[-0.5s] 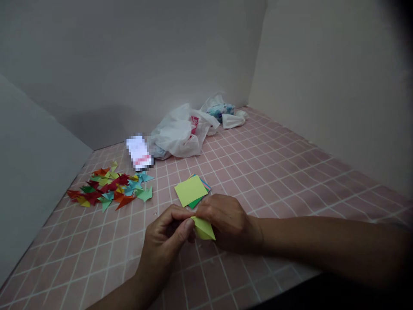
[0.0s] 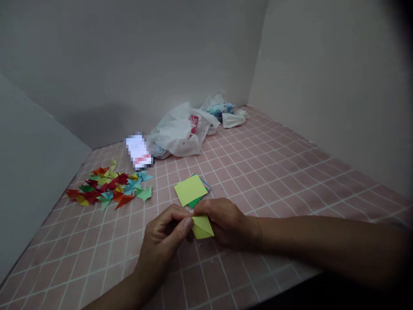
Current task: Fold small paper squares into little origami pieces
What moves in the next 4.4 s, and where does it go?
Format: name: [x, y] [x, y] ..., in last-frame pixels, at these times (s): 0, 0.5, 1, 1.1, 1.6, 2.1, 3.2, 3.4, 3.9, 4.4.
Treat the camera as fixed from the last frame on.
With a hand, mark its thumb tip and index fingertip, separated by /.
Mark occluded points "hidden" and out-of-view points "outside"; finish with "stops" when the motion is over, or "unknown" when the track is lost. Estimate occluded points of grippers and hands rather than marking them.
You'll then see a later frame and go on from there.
small folded yellow paper: [202, 227] [196, 218] [193, 217] [193, 217] [195, 219] [191, 205] stops
left hand: [190, 217]/[192, 228] [187, 211]/[188, 223] [184, 211]/[185, 222] [183, 212]/[185, 223] [189, 215]/[190, 224] [187, 211]/[188, 216] [189, 213]/[187, 216] [189, 212]/[188, 216] stops
right hand: [200, 220]/[196, 222] [199, 212]/[196, 205] [200, 204]/[196, 204] [200, 202]/[197, 206] [196, 210]/[199, 212] [193, 212]/[197, 210] [195, 206]/[195, 208] stops

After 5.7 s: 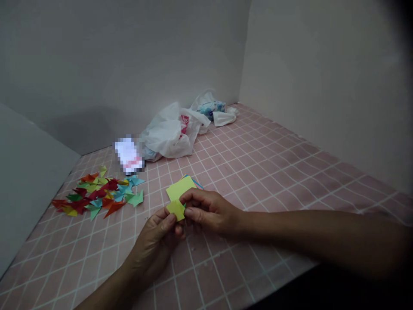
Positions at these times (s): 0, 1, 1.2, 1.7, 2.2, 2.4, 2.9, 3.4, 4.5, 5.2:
small folded yellow paper: [176, 210] [182, 213] [181, 214] [180, 215] [181, 213] [180, 215] [181, 219] [180, 218] [179, 216] [177, 219]
left hand: [179, 214]/[181, 211] [177, 219]/[174, 210] [174, 220]/[174, 213] [175, 219]/[172, 214] [176, 218]/[175, 215] [178, 218]/[180, 217] [179, 221]/[182, 222] [178, 221]/[181, 220] [176, 219]/[180, 218] [174, 221]/[171, 211]
right hand: [184, 214]/[179, 209] [190, 212]/[188, 213] [190, 212]/[188, 216] [190, 213]/[189, 217] [190, 212]/[189, 215] [188, 215]/[188, 219] [186, 218]/[186, 220] stops

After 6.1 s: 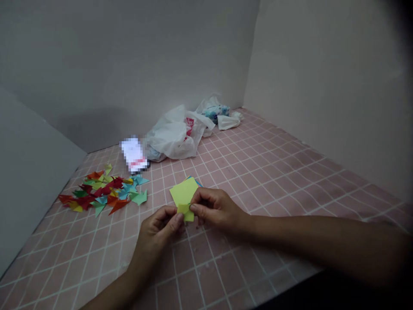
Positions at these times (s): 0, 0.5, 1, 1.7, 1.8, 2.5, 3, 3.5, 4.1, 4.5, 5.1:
left hand: [183, 214]/[182, 219] [176, 208]/[180, 225] [186, 216]/[181, 232] [180, 218]/[185, 220] [180, 218]/[184, 220] [177, 218]/[180, 225] [180, 215]/[182, 223] [182, 217]/[182, 221] stops
right hand: [190, 208]/[195, 213] [188, 205]/[195, 208] [190, 213]/[195, 217] [189, 220]/[193, 225] [189, 219]/[193, 226] [185, 219]/[190, 221] [185, 220]/[188, 219] [185, 221]/[189, 217] [188, 215]/[193, 214] stops

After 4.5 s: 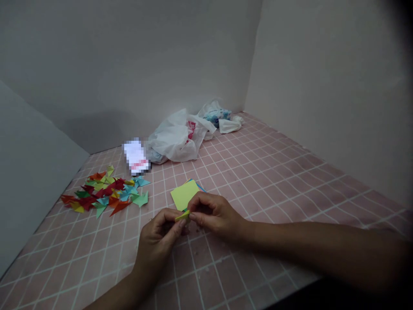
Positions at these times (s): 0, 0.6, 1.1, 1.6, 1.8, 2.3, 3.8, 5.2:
left hand: [185, 221]/[186, 224] [187, 219]/[186, 224] [187, 219]/[185, 222] [185, 218]/[186, 224] [184, 218]/[184, 224] [185, 217]/[182, 226] [175, 210]/[178, 209] [187, 214]/[185, 223]
right hand: [189, 217]/[193, 216] [188, 217]/[192, 214] [188, 218]/[193, 215] [186, 218]/[192, 215] [186, 220]/[189, 210] [189, 216]/[191, 220] [188, 207]/[194, 213] [188, 211]/[193, 210]

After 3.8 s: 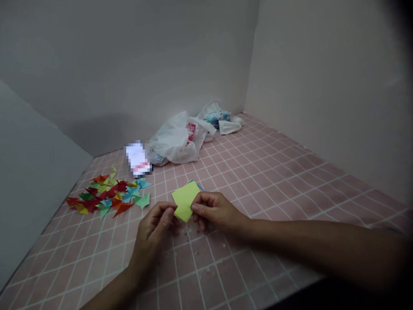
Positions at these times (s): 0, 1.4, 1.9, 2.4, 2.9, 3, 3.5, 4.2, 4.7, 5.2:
small folded yellow paper: [184, 212] [185, 209] [186, 205] [193, 212] [190, 214] [189, 214] [188, 215] [187, 216] [190, 216] [191, 221]
left hand: [176, 211]/[179, 210] [188, 215]/[186, 223] [186, 215]/[184, 219] [186, 217]/[185, 220] [185, 219]/[182, 215] [184, 218]/[182, 214] [181, 220]/[180, 213] [180, 219]/[181, 215] [184, 219]/[184, 218] [186, 220]/[186, 223]
right hand: [188, 207]/[195, 214] [189, 212]/[194, 211] [189, 208]/[195, 211] [192, 210]/[195, 205] [191, 211]/[197, 206] [190, 213]/[196, 208] [192, 214]/[192, 209] [191, 216]/[194, 219] stops

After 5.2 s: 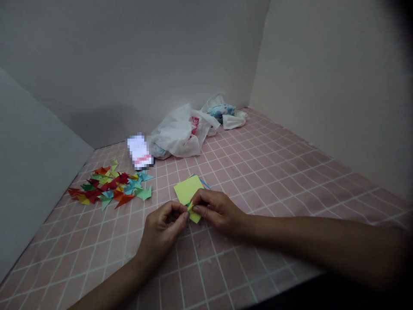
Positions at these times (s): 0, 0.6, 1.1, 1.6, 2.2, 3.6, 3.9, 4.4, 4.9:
left hand: [188, 213]/[188, 216] [188, 212]/[186, 211] [185, 212]/[187, 218] [183, 214]/[183, 224] [183, 210]/[183, 216] [184, 210]/[182, 220] [184, 208]/[181, 216] [186, 208]/[183, 217] [188, 210]/[188, 216]

